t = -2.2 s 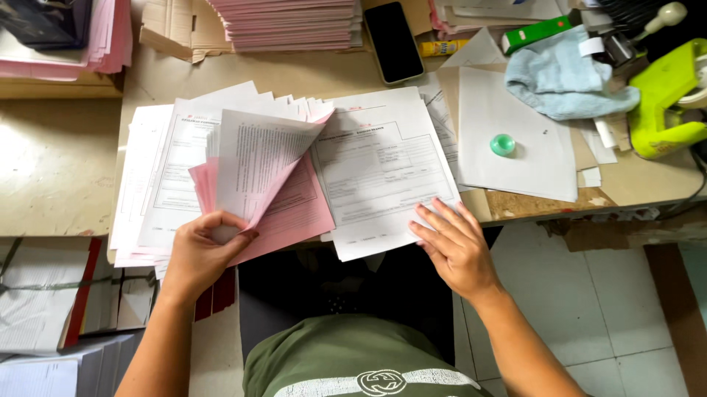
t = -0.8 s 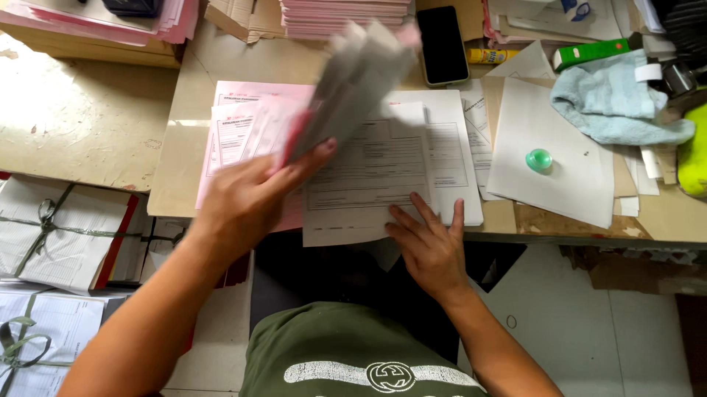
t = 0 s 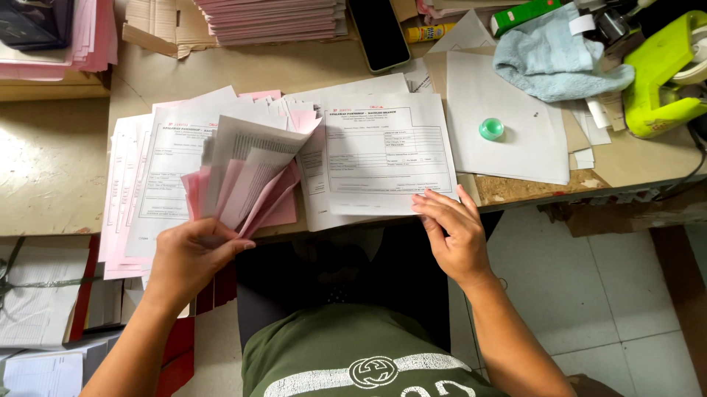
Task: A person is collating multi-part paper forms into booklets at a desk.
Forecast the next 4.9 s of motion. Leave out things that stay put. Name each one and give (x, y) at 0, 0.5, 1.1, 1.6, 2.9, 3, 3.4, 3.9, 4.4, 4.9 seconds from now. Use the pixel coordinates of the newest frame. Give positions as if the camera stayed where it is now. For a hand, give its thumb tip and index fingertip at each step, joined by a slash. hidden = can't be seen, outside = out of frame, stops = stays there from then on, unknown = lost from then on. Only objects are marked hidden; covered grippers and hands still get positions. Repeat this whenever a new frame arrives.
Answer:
bunch of white and pink forms: (215, 176) (252, 137) (219, 147) (217, 167) (268, 173) (252, 161) (222, 176) (204, 169) (277, 180) (221, 133)
left hand: (250, 242)/(242, 237) (263, 223)/(266, 229) (244, 209)/(259, 208) (238, 221)/(240, 221) (283, 227)/(309, 202) (259, 203)/(288, 177) (267, 236)/(266, 233) (249, 225)/(240, 219) (320, 247)/(318, 237) (243, 202)/(261, 195)
right hand: (420, 213)/(412, 211) (354, 239)/(345, 235) (393, 222)/(386, 211) (392, 217)/(385, 210) (378, 224)/(384, 193) (384, 229)/(387, 202) (393, 224)/(389, 220) (392, 215)/(385, 212) (341, 241)/(340, 237) (393, 222)/(388, 208)

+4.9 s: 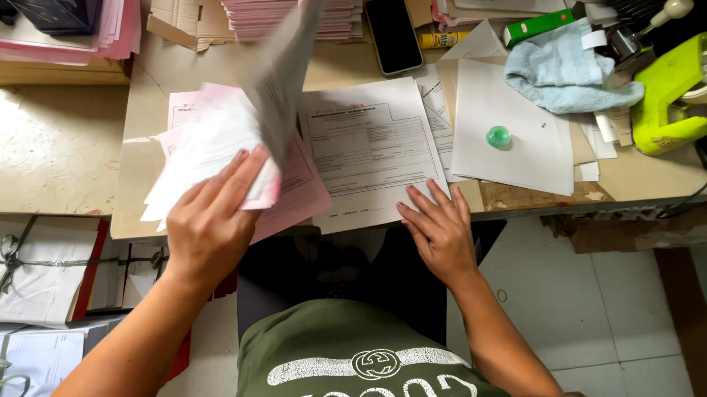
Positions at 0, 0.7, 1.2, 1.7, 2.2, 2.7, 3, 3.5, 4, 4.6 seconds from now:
bunch of white and pink forms: (243, 121) (229, 161) (209, 122) (295, 148) (237, 167) (225, 163) (222, 162) (215, 161) (210, 159) (207, 162)
small round green jar: (498, 137) (498, 137) (498, 137) (498, 137) (498, 137) (498, 137) (498, 137) (498, 137) (504, 158) (372, 145)
single white printed form: hidden hidden hidden hidden (376, 157) (445, 134) (531, 74) (498, 83) stops
left hand: (259, 189)/(276, 184) (268, 223)/(255, 218) (233, 195)/(241, 189) (297, 205)/(307, 184) (289, 231)/(293, 217) (250, 211)/(261, 191) (247, 211)/(249, 188) (245, 213)/(248, 190) (241, 209)/(242, 182) (241, 209)/(236, 176)
right hand: (401, 220)/(397, 206) (400, 220)/(406, 223) (378, 224)/(374, 222) (367, 230)/(380, 197) (387, 221)/(381, 214) (483, 171)/(460, 167) (554, 121)/(533, 112) (512, 141)/(534, 121) (492, 159)/(515, 129) (365, 151)/(369, 144)

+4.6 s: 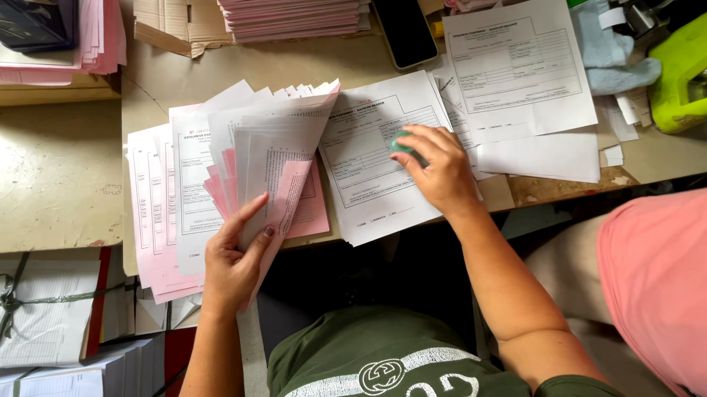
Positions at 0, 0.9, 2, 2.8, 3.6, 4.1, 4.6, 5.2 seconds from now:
left hand: (272, 229)/(264, 194) (274, 225)/(271, 196) (273, 226)/(273, 198) (273, 228)/(273, 204) stops
right hand: (394, 152)/(398, 146) (386, 155)/(402, 141) (391, 153)/(395, 146) (436, 135)/(451, 115) (426, 135)/(427, 132) (418, 144)/(429, 143) (425, 138)/(421, 133) (411, 147)/(417, 128)

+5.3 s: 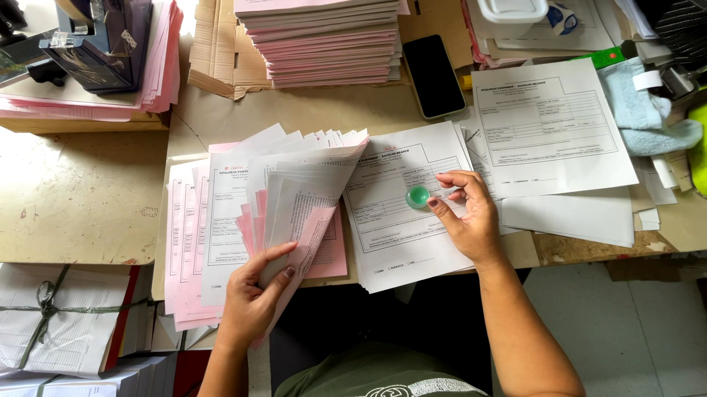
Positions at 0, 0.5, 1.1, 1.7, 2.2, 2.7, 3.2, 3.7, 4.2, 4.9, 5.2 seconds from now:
bunch of white and pink forms: (263, 218) (263, 219) (263, 217) (268, 217) (169, 146) (192, 159) (251, 184) (328, 221) (282, 205) (329, 223) (320, 215)
small round green jar: (418, 196) (418, 196) (436, 192) (537, 177) stops
left hand: (290, 269)/(294, 247) (288, 270)/(294, 247) (288, 271)/(290, 246) (304, 284)/(312, 266) (136, 219)/(177, 194) (230, 218)/(216, 217) (242, 256)/(270, 238) (344, 291)/(350, 285) (294, 273)/(295, 270) (357, 297)/(353, 293) (316, 271)/(341, 246)
right hand: (431, 200)/(439, 181) (418, 208)/(430, 181) (432, 204)/(437, 178) (508, 211)/(524, 186) (446, 279)/(452, 238) (446, 278)/(443, 250) (437, 278)/(423, 266) (390, 288)/(398, 271) (462, 277)/(455, 265) (400, 296)/(393, 287) (434, 281)/(447, 244)

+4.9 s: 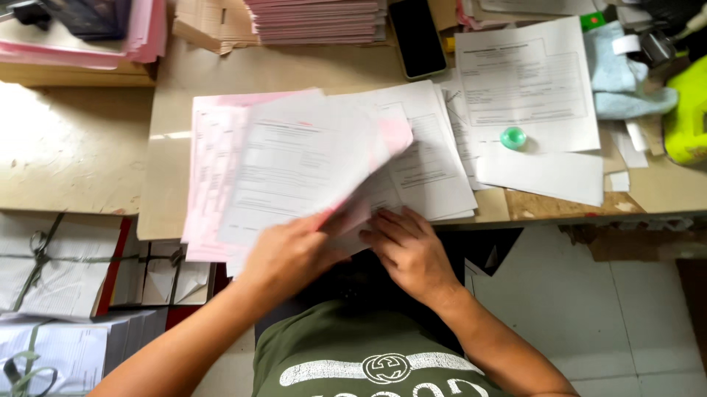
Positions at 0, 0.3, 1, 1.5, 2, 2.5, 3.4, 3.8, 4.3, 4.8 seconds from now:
bunch of white and pink forms: (304, 171) (292, 156) (236, 145) (242, 152) (304, 170) (254, 99) (300, 153) (239, 116) (247, 160) (308, 179)
left hand: (329, 243)/(325, 239) (287, 211)/(311, 186) (258, 210)/(251, 206) (259, 210)/(256, 203) (311, 220)/(321, 222) (243, 175)/(256, 164) (293, 208)/(323, 185) (259, 167)/(259, 170) (274, 218)/(272, 218) (350, 257)/(345, 243)
right hand: (370, 243)/(364, 235) (403, 229)/(416, 192) (424, 226)/(412, 217) (444, 215)/(432, 208) (392, 231)/(383, 225) (446, 234)/(429, 226) (398, 232)/(409, 196) (424, 233)/(422, 206) (430, 225)/(418, 217) (377, 237)/(377, 232)

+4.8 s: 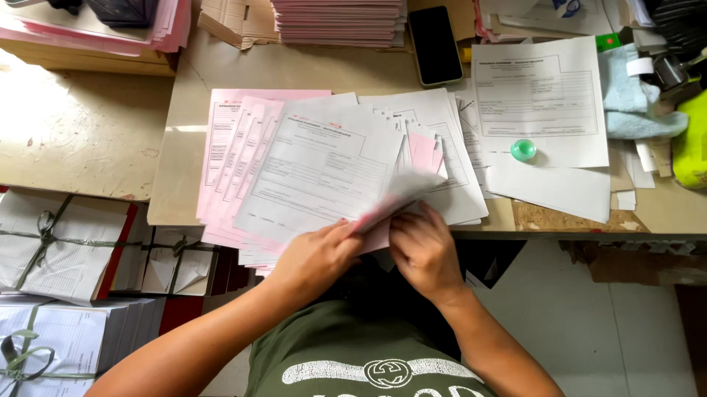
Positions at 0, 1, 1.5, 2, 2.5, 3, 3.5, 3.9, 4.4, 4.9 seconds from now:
bunch of white and pink forms: (320, 176) (258, 150) (250, 153) (257, 149) (246, 121) (250, 112) (300, 161) (264, 132) (250, 148) (371, 191)
left hand: (356, 256)/(352, 241) (288, 221)/(283, 215) (276, 205)/(272, 199) (278, 194)/(273, 192) (252, 176)/(251, 170) (257, 183)/(267, 182) (298, 212)/(324, 184) (274, 189)/(266, 206) (279, 202)/(282, 194) (369, 182)/(358, 117)
right hand: (384, 238)/(385, 232) (430, 232)/(430, 232) (430, 236)/(425, 224) (441, 222)/(430, 213) (425, 228)/(416, 217) (381, 244)/(373, 233) (402, 224)/(413, 187) (396, 253)/(392, 216) (395, 251)/(397, 202) (447, 170)/(422, 159)

